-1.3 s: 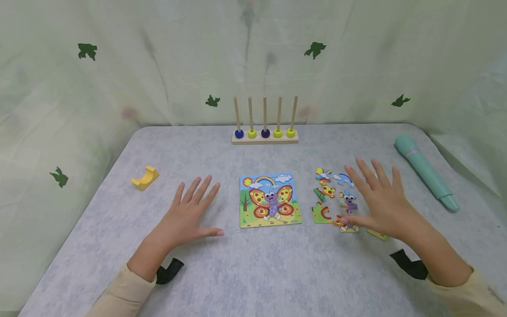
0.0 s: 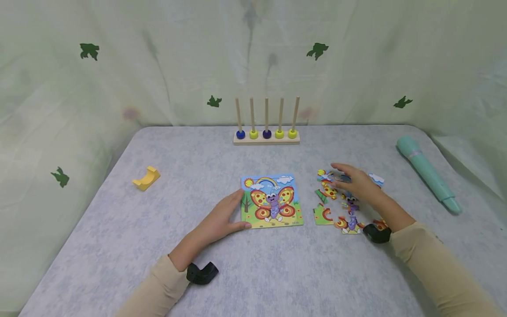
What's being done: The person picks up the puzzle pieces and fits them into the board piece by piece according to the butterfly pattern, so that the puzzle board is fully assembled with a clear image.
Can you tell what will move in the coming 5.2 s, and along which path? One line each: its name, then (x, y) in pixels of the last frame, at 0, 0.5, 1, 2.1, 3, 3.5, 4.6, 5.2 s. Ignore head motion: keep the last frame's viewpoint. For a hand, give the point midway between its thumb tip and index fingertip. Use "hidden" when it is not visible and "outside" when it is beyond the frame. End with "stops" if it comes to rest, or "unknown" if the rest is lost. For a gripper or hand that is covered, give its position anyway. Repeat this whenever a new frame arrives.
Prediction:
sun puzzle piece: (325, 175) (324, 175) (325, 171) (254, 186) stops
right hand: (323, 173) (321, 176) (321, 172) (257, 190) (249, 186) (250, 185) (344, 171) (343, 182)

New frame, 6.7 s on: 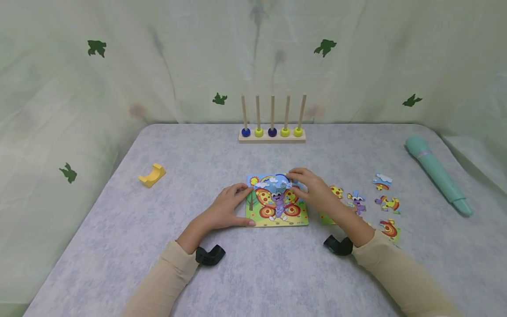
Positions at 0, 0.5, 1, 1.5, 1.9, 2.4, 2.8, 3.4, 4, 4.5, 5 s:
rainbow puzzle piece: (280, 182) (272, 184) stops
cloud and wing tip puzzle piece: (383, 181) (383, 181) (383, 181) (383, 181) (383, 181) (383, 181) (383, 181) (382, 182) (382, 181) (362, 166) (306, 176)
left hand: (247, 203) (249, 202) (254, 195) (257, 196) unknown
right hand: (280, 182) (271, 185) (269, 184) (267, 185) (278, 176) (347, 159) (369, 166) (372, 178) (371, 179) (350, 167) (293, 178)

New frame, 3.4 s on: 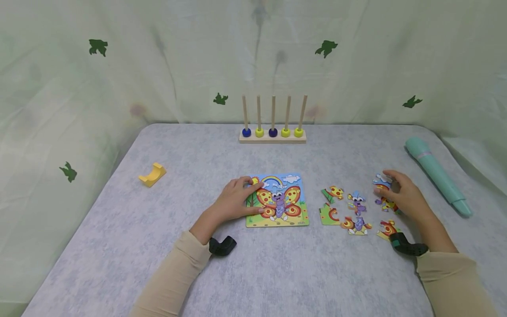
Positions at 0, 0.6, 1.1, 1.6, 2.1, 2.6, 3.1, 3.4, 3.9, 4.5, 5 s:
cloud and wing tip puzzle piece: (383, 182) (383, 182) (363, 167) (307, 176) (291, 182) stops
left hand: (257, 196) (257, 196) (257, 196) (257, 196) (257, 196) (257, 195) (253, 197) (245, 204) (245, 205) unknown
right hand: (372, 179) (371, 180) (351, 167) (294, 178) (280, 186) (279, 187) (277, 186) (277, 186) (284, 176) (327, 181) (328, 191)

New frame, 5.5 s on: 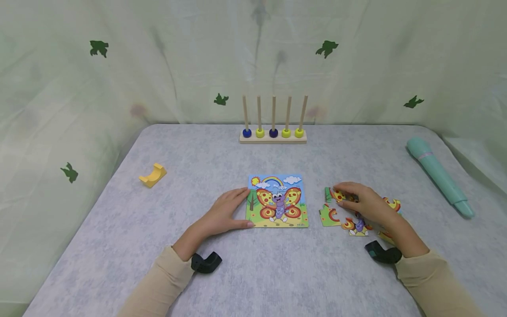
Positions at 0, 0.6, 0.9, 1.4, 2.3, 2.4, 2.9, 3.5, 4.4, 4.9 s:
tree and wing puzzle piece: (336, 195) (315, 186) (284, 189) (260, 200) stops
right hand: (328, 194) (310, 189) (278, 193) (256, 201) (254, 199) (254, 200) (268, 188) (331, 186) (347, 204) (345, 205)

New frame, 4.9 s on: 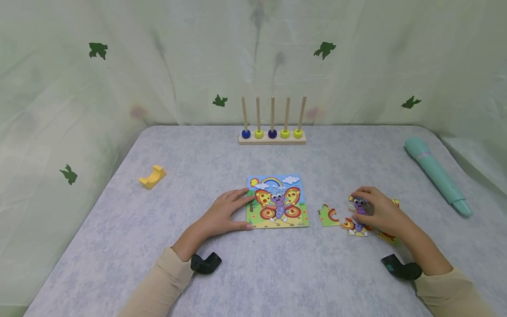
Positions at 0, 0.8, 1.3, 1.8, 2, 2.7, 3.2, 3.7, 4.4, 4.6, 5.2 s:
butterfly face puzzle piece: (358, 204) (358, 202) (347, 193) (298, 191) (288, 189) (278, 197) stops
right hand: (344, 205) (344, 202) (334, 192) (285, 187) (275, 188) (269, 194) (267, 195) (267, 196) (267, 196) (267, 195) (308, 181)

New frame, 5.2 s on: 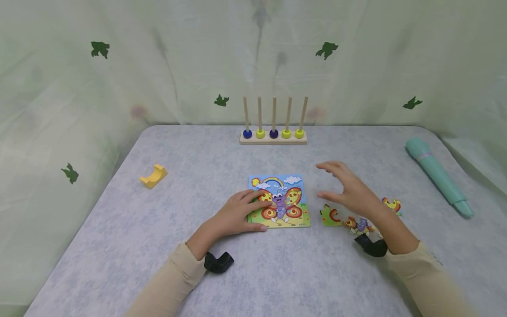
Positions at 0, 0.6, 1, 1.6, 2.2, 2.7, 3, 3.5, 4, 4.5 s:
yellow spotted wing puzzle piece: (391, 205) (391, 205) (390, 204) (390, 205) (351, 190) (299, 197) (295, 199) stops
right hand: (310, 181) (375, 192) (376, 203) (376, 205) (338, 192) (287, 198) (279, 199) stops

